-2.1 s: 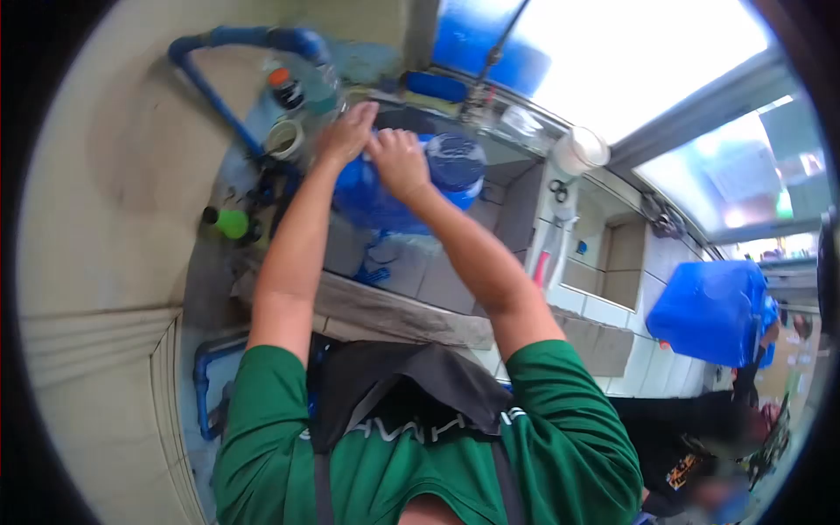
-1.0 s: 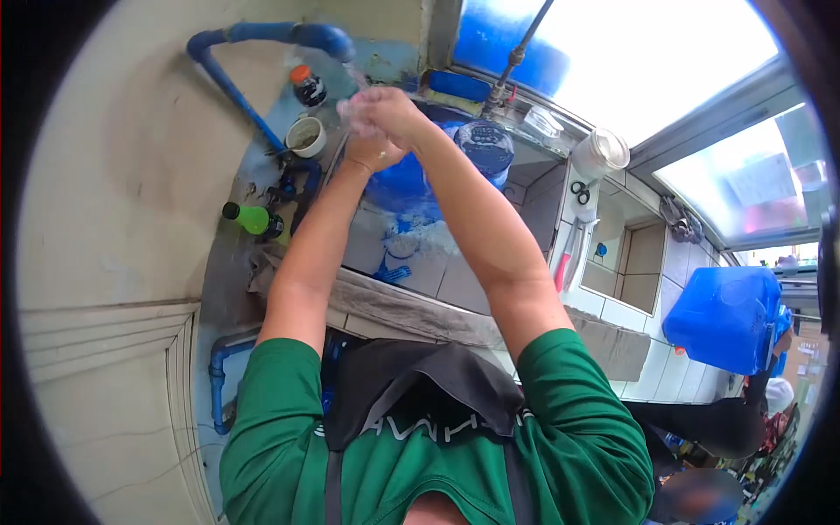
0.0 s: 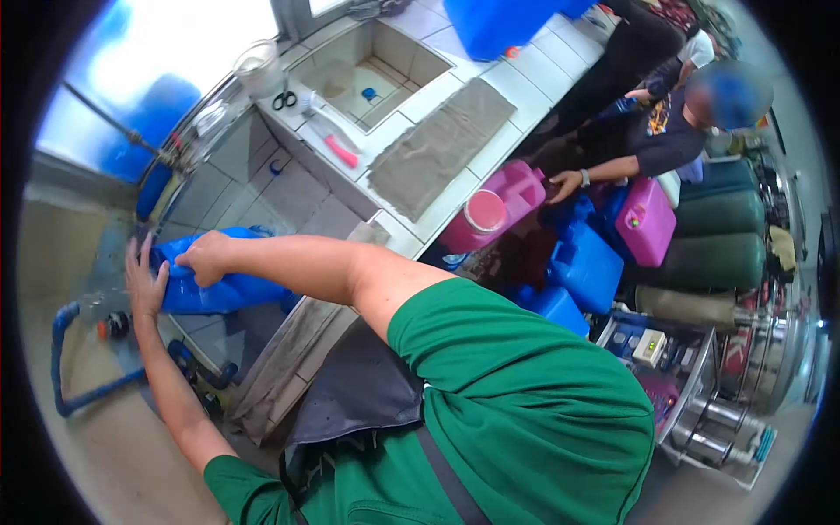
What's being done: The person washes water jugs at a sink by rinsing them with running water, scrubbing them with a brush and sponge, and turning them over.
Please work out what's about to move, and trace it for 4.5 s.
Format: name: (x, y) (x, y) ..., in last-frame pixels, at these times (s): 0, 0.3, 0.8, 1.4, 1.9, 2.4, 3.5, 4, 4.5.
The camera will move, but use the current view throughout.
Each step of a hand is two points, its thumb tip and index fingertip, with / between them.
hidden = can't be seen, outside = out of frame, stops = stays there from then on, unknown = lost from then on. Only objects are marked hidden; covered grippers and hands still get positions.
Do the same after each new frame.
blue water jug: (226, 276) (225, 273) (218, 269) (206, 272) (209, 269) (203, 270) (187, 309) stops
large dark blue screw lid: (157, 260) (156, 266) (150, 257) (143, 281) (145, 273) (143, 276) (120, 316) (93, 310) (111, 304)
left hand: (162, 262)/(145, 234) (159, 265)/(142, 248) (157, 257)/(138, 255) (149, 271)/(135, 263) (151, 263)/(138, 261) (165, 268)/(139, 259) (129, 309)/(118, 308) (106, 308)/(103, 303) (113, 285)/(113, 274)
right hand: (200, 279)/(187, 266) (202, 285)/(194, 276) (199, 286)/(193, 273) (197, 290)/(189, 274) (199, 283)/(189, 267) (194, 285)/(185, 267) (129, 278)/(126, 271) (118, 292)/(125, 279) (141, 270)/(116, 275)

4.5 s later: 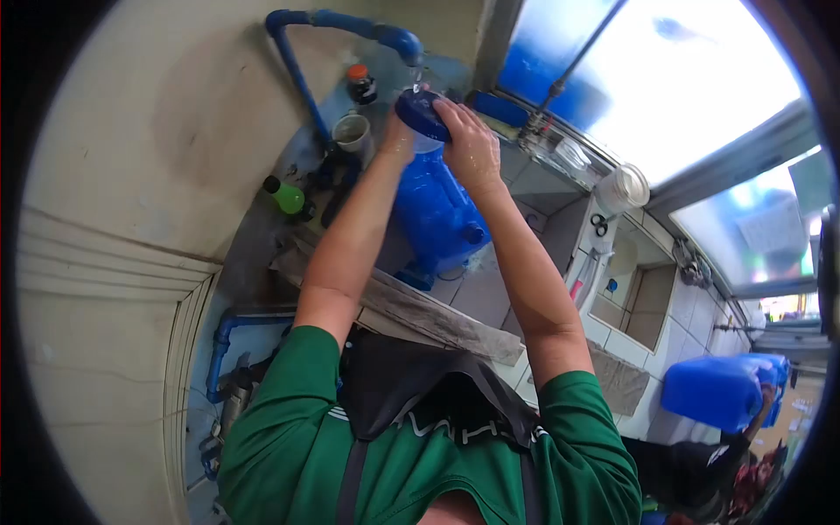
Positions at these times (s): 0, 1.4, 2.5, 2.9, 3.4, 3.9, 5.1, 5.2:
blue water jug: (438, 213) (420, 215) (428, 209) (431, 207) (430, 224) (448, 193) (442, 217) (442, 217)
large dark blue screw lid: (425, 114) hidden hidden (594, 360) stops
translucent inner lid: (425, 140) (425, 140) (425, 140) (425, 140) (439, 128) (451, 116) (416, 105) (424, 109)
white sponge brush: (596, 268) (537, 164) (471, 113) (475, 157) (397, 155) (593, 276) stops
left hand: (418, 92)/(425, 88) (448, 187)/(391, 150) unknown
right hand: (448, 135)/(439, 104) (549, 192)/(549, 175) (488, 138)/(488, 132) (481, 174)/(485, 173) (418, 146)/(418, 142) (593, 281)/(598, 276) (421, 139)/(405, 115) (437, 140)/(433, 107)

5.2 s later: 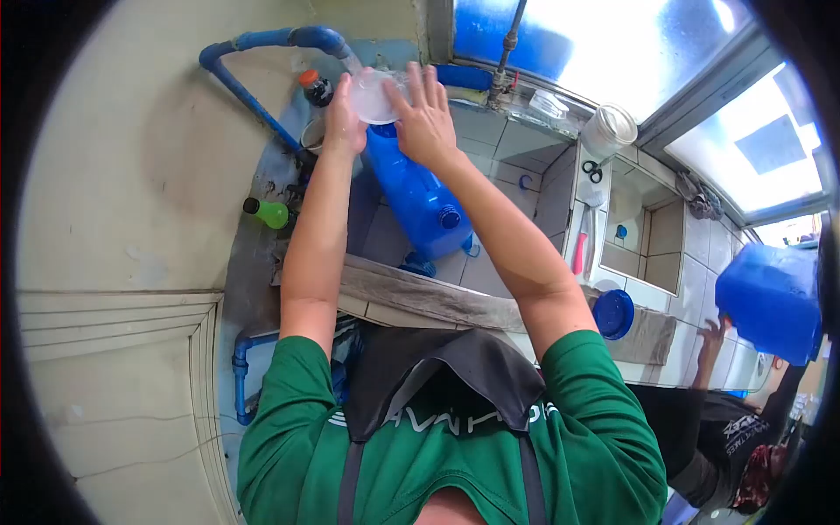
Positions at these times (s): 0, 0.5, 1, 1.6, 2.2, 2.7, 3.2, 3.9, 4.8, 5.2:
blue water jug: (420, 197) (440, 191) (449, 181) (445, 172) (452, 174) (460, 174) (468, 175) (476, 168) (484, 172) (463, 174)
translucent inner lid: (375, 96) (586, 205) (613, 314) stops
small blue screw cap: (449, 217) (450, 219) (392, 201) (393, 125) (386, 111) (387, 131) (390, 135) (406, 124) (403, 127) (396, 135)
left hand: (340, 74)/(370, 69) (429, 151)/(402, 154) (441, 160)/(442, 149) (407, 116)/(399, 125) (400, 103)/(401, 122) (396, 132)/(393, 128) (396, 133)/(394, 133) (398, 134)/(404, 125) (404, 126)/(399, 125) (400, 126)/(396, 131)
right hand: (397, 122)/(383, 91) (591, 219)/(601, 205) (616, 274)/(638, 266) (413, 178)/(425, 113) (420, 180)/(428, 117) (420, 184)/(429, 120) (420, 184)/(431, 121) (422, 183)/(434, 121) (419, 186)/(432, 121) (421, 186)/(428, 124)

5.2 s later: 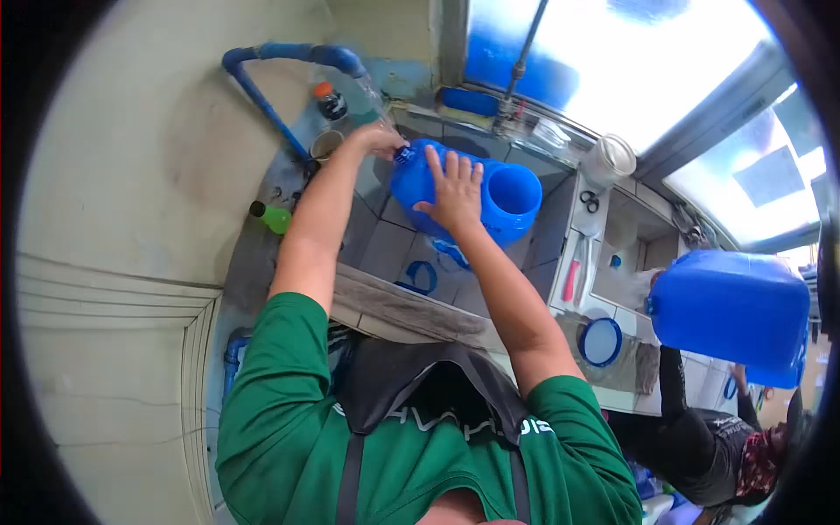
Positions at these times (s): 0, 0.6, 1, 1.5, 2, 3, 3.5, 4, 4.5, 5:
blue water jug: (462, 197) (423, 194) (402, 211) (415, 212) (404, 208) (404, 204) (410, 212) (410, 189) (402, 191) (408, 201)
white sponge brush: (588, 252) (588, 252) (588, 252) (592, 243) (589, 227) (407, 116) (365, 138) (588, 235) (588, 249) (588, 249)
small blue screw cap: (402, 154) (384, 220) (434, 239) (422, 247) (422, 247) (422, 247) (422, 247) (422, 247) (369, 247) (380, 261)
left hand: (406, 146)/(402, 150) (398, 233)/(384, 179) (412, 243)/(400, 215) (443, 144)/(438, 127) (415, 142)/(397, 117) (421, 182)/(359, 167) (416, 179)/(375, 156) (421, 141)/(410, 106) (412, 146)/(399, 154) (415, 155)/(403, 162)
right hand: (421, 206)/(432, 146) (389, 154)/(406, 164) (357, 115)/(360, 124) (581, 244)/(589, 244) (590, 243)/(592, 237) (418, 124)/(421, 127) (383, 138)/(383, 135) (588, 250)/(588, 249) (590, 262)/(597, 261) (517, 250)/(492, 260)

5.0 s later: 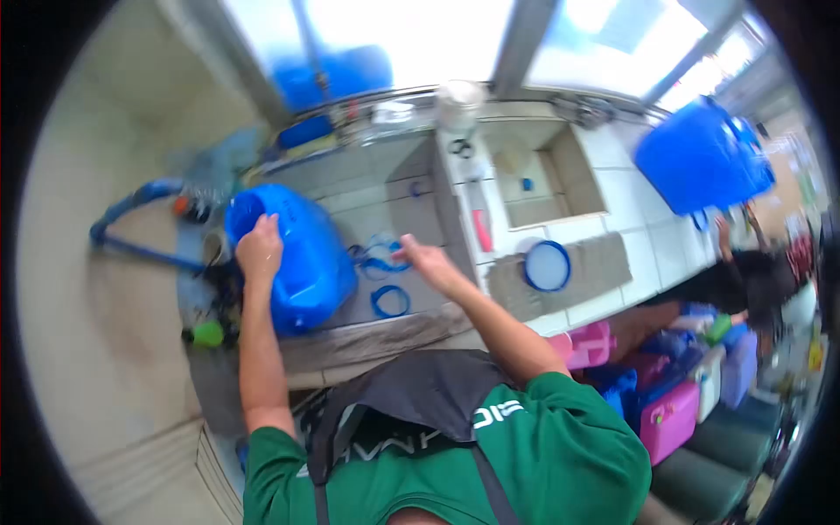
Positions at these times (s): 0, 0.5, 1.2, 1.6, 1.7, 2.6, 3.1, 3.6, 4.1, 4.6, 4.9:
blue water jug: (294, 256) (313, 182) (359, 237) (300, 207) (300, 207) (309, 254) (309, 239) (371, 234) (335, 219) (328, 210) (342, 207)
small blue screw cap: (299, 322) (288, 329) (272, 339) (268, 331) (263, 327) hidden hidden hidden hidden hidden hidden
left hand: (274, 215)/(271, 226) (231, 284)/(228, 261) (250, 261)/(264, 253) (281, 264)/(293, 241) (271, 257)/(284, 233) (271, 201)/(261, 209) (261, 190)/(265, 181) (277, 196)/(271, 194) (257, 182)/(243, 193) (232, 185)/(229, 189) (242, 180)/(249, 194)
right hand: (407, 239)/(396, 260) (478, 114)/(440, 127) (401, 124)/(405, 140) (242, 89)/(283, 92) (224, 82)/(272, 84) (287, 246)/(303, 227) (315, 228)/(330, 208) (452, 222)/(450, 227) (416, 273)/(410, 258) (395, 266)/(388, 246) (417, 236)/(414, 231)

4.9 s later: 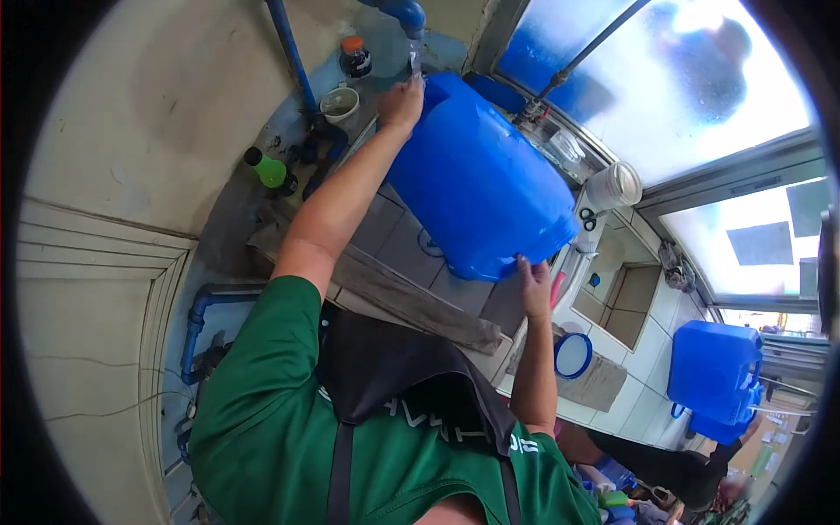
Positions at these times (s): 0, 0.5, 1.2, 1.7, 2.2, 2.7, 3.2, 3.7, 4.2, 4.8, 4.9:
blue water jug: (479, 177) (433, 187) (399, 180) (427, 175) (484, 185) (502, 200) (512, 210) stops
small blue screw cap: hidden hidden (382, 207) (386, 186) (463, 196) (501, 213) (515, 241) stops
yellow and red snack packets: hidden hidden hidden hidden hidden outside outside outside (594, 513) (285, 371) (269, 382)
left hand: (424, 78)/(414, 92) (454, 116)/(423, 83) (427, 111)/(429, 80) (488, 137)/(474, 128) (553, 153)/(540, 143) (574, 168)/(566, 138) (535, 218)/(531, 189) (549, 309)/(559, 296) (516, 400)/(524, 387) (300, 374)/(301, 361) (283, 378)/(286, 367)
right hand: (520, 256)/(518, 249) (433, 172)/(436, 183) (403, 126)/(410, 130) (484, 315)/(494, 315) (541, 392)/(556, 397) (555, 505)/(549, 503) outside outside (589, 474)/(594, 465) (308, 376)/(307, 362) (292, 378)/(292, 368)

